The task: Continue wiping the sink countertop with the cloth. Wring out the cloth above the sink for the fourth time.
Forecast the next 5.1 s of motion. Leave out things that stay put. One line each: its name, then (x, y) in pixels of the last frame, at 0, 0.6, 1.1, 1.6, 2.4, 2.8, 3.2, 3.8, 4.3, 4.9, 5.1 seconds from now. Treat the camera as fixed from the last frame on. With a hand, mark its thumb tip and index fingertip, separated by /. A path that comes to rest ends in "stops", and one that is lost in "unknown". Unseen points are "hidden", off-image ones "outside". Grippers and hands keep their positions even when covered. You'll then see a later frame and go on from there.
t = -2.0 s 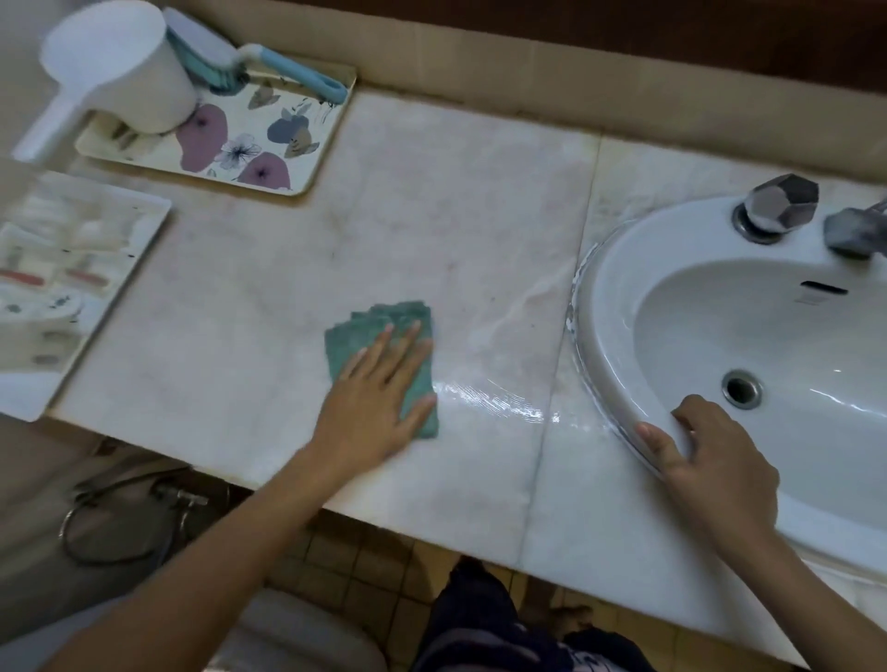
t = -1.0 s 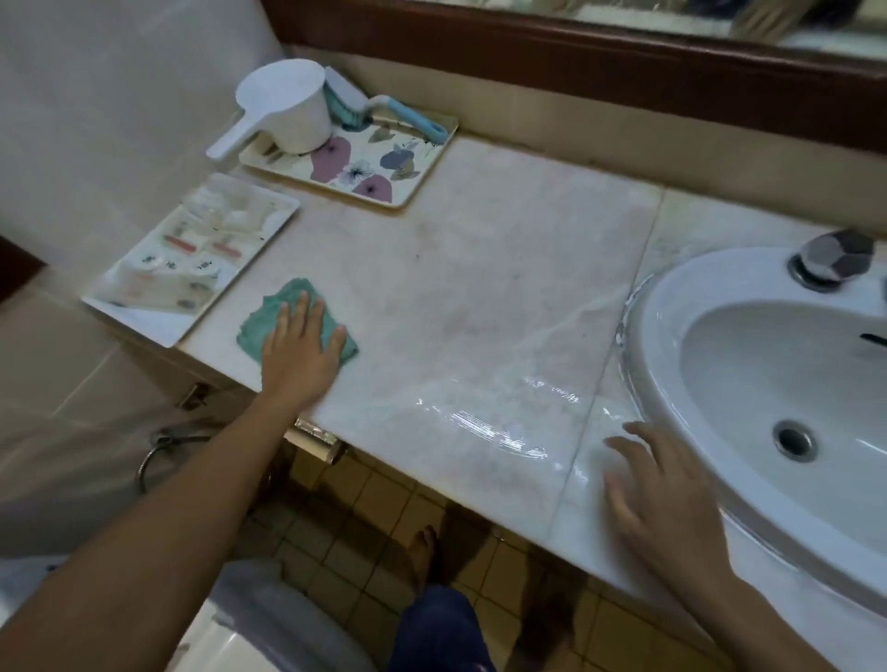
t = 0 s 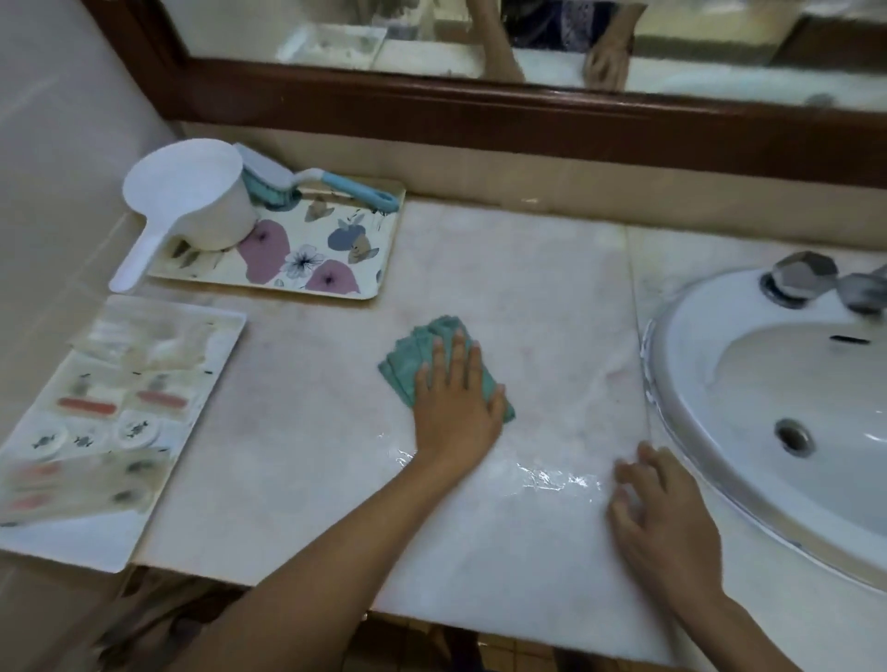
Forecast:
green cloth: (443, 371) (478, 290) (603, 433) (580, 511) outside outside outside outside (872, 490) (627, 515) (591, 527)
left hand: (496, 385)/(469, 345) (522, 310)/(507, 275) (660, 476)/(649, 417) (533, 504)/(549, 466) outside outside outside outside (846, 504)/(842, 456) (672, 508)/(611, 463) (585, 515)/(525, 451)
right hand: (616, 497)/(613, 472) (625, 511)/(614, 459) (758, 488)/(744, 458) (544, 539)/(626, 523) outside outside outside outside outside (623, 559)/(653, 530) (609, 558)/(607, 537)

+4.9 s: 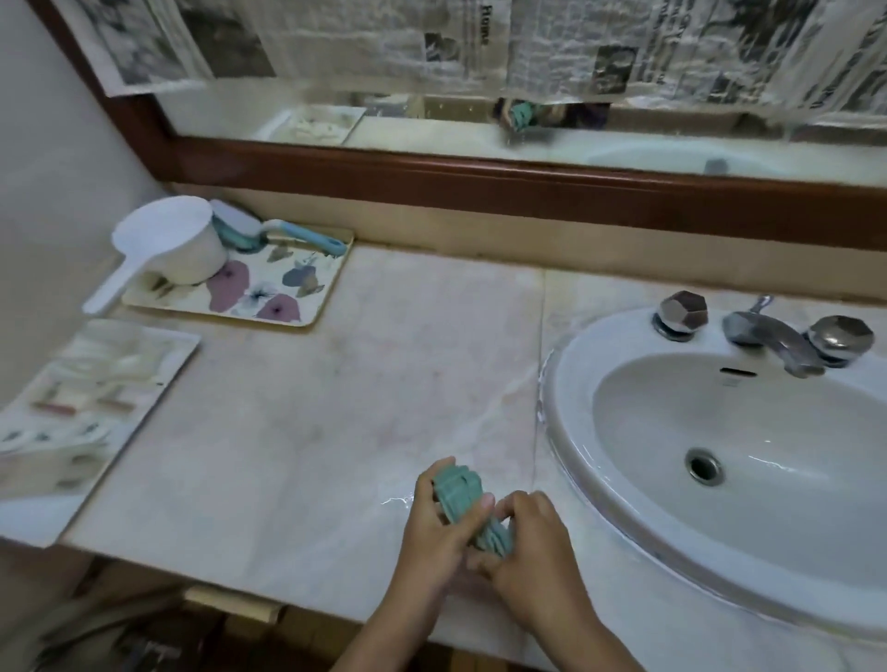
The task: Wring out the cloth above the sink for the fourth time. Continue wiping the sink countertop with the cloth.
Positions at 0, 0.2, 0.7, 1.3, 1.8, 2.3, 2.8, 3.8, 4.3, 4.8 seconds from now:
green cloth: (471, 510) (438, 518) (361, 512) (352, 537) (364, 519) (496, 506) (491, 314) (493, 371) (488, 516) (414, 317)
left hand: (503, 502)/(465, 464) (430, 506)/(400, 455) (361, 479)/(321, 445) (341, 503)/(316, 451) (337, 512)/(331, 465) (499, 553)/(528, 502) (515, 330)/(503, 290) (508, 379)/(495, 345) (508, 536)/(508, 476) (435, 319)/(420, 293)
right hand: (467, 551)/(492, 524) (441, 542)/(449, 527) (360, 504)/(368, 504) (337, 556)/(360, 524) (429, 509)/(428, 485) (611, 442)/(634, 439) (612, 440)/(617, 466) (605, 441)/(616, 467) (607, 442)/(618, 463) (607, 443)/(611, 471)

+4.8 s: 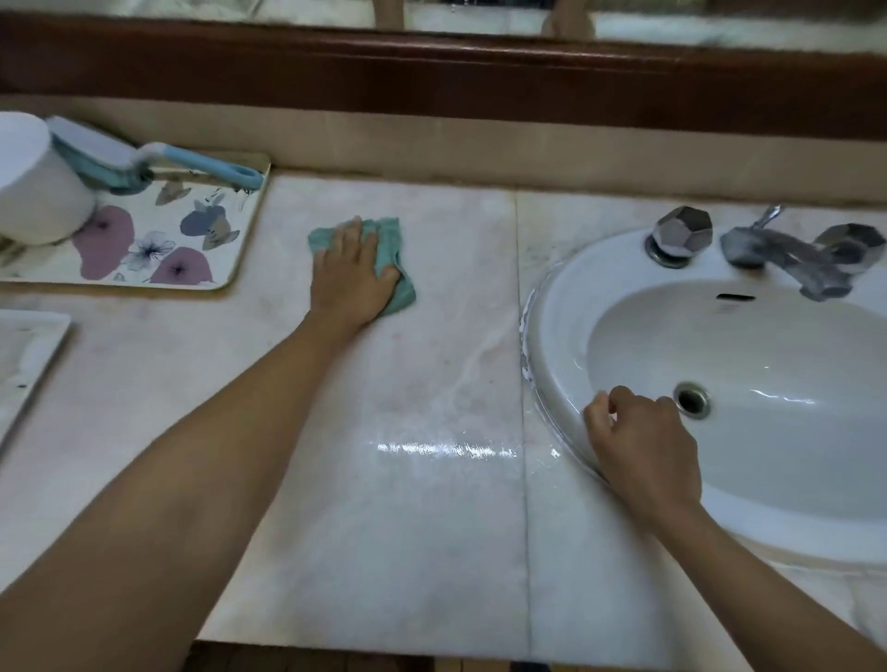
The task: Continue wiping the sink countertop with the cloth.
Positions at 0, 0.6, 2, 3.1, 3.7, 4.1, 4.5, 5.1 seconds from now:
green cloth: (363, 263) (323, 326) (84, 465) (600, 521) outside (820, 651) outside outside
left hand: (389, 264)/(367, 232) (355, 339)/(339, 296) (125, 459)/(75, 427) (538, 532)/(542, 474) (635, 500)/(635, 456) (640, 494)/(632, 462) outside outside
right hand: (609, 398)/(614, 429) (607, 400)/(610, 422) (437, 482)/(445, 455) (563, 537)/(561, 483) (860, 655)/(859, 588) (757, 656)/(767, 588) outside outside

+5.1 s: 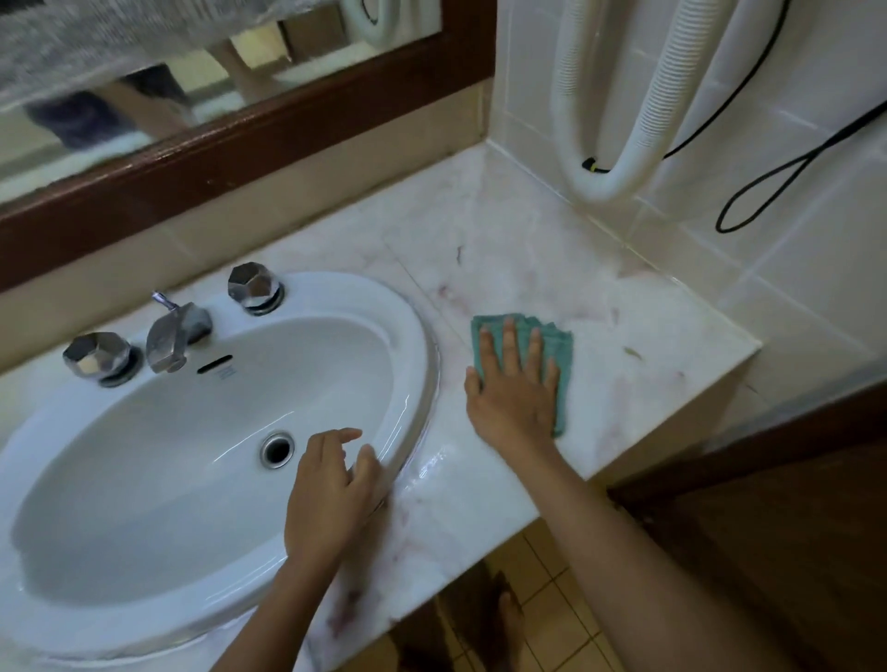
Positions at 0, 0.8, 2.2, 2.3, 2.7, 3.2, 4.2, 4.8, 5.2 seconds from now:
green cloth: (523, 369) (490, 362) (514, 392) (499, 420) (386, 588) outside outside outside outside
left hand: (364, 445)/(362, 429) (386, 370)/(377, 351) (393, 371)/(397, 357) (389, 402)/(393, 387) outside outside outside outside outside
right hand: (474, 363)/(491, 323) (455, 379)/(449, 340) (482, 413)/(476, 364) (470, 446)/(458, 395) (341, 638)/(347, 560) outside outside outside outside

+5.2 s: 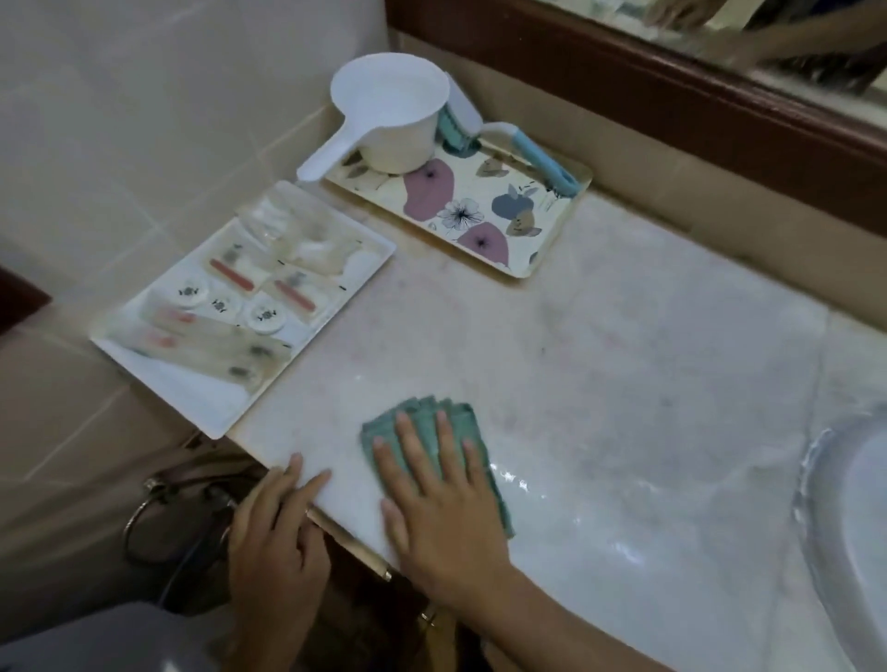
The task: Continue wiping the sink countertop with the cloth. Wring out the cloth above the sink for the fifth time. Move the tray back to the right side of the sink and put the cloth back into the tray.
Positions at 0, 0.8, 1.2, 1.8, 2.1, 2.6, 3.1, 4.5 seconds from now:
green cloth: (435, 463) (474, 532) (780, 648) outside outside outside outside (566, 470)
left hand: (299, 513)/(319, 475) (305, 515)/(336, 500) (532, 606)/(572, 601) outside outside outside outside (396, 519)/(378, 458)
right hand: (386, 500)/(384, 437) (426, 574)/(425, 503) outside/(835, 622) outside outside outside outside (585, 473)/(575, 477)

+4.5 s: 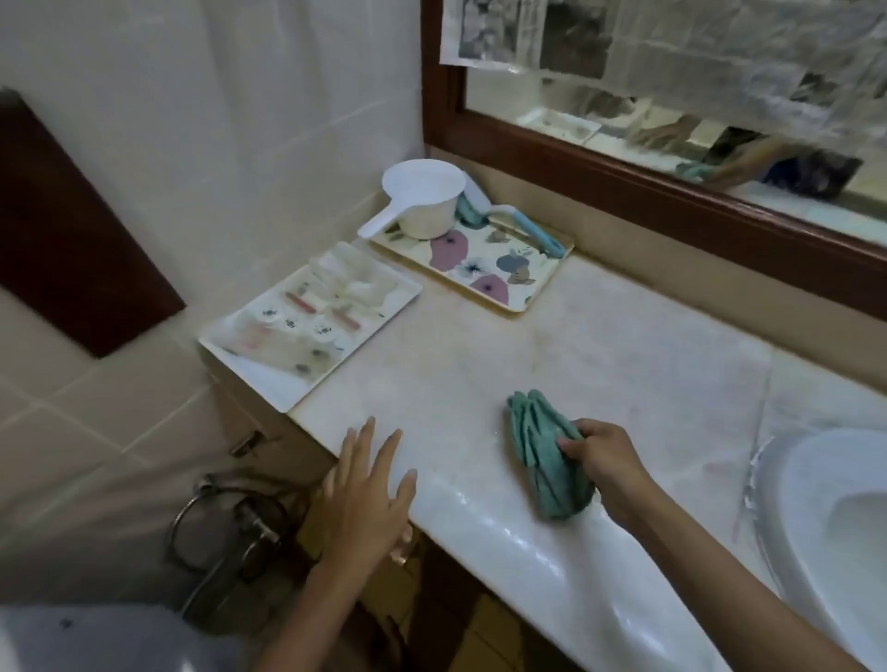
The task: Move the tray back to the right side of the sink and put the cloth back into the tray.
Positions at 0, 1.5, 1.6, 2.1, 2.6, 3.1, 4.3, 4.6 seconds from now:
green cloth: (549, 454) (517, 363) stops
white tray of toiletries: (312, 324) (326, 341) (326, 350) (445, 413) outside outside outside outside
left hand: (412, 472)/(401, 432) (252, 359)/(233, 369) (250, 361)/(237, 370) (349, 381)/(337, 378) (805, 557)/(750, 526) outside outside outside
right hand: (559, 444)/(550, 446) (390, 280)/(393, 293) (405, 292)/(406, 294) (560, 393)/(561, 396) outside outside outside outside

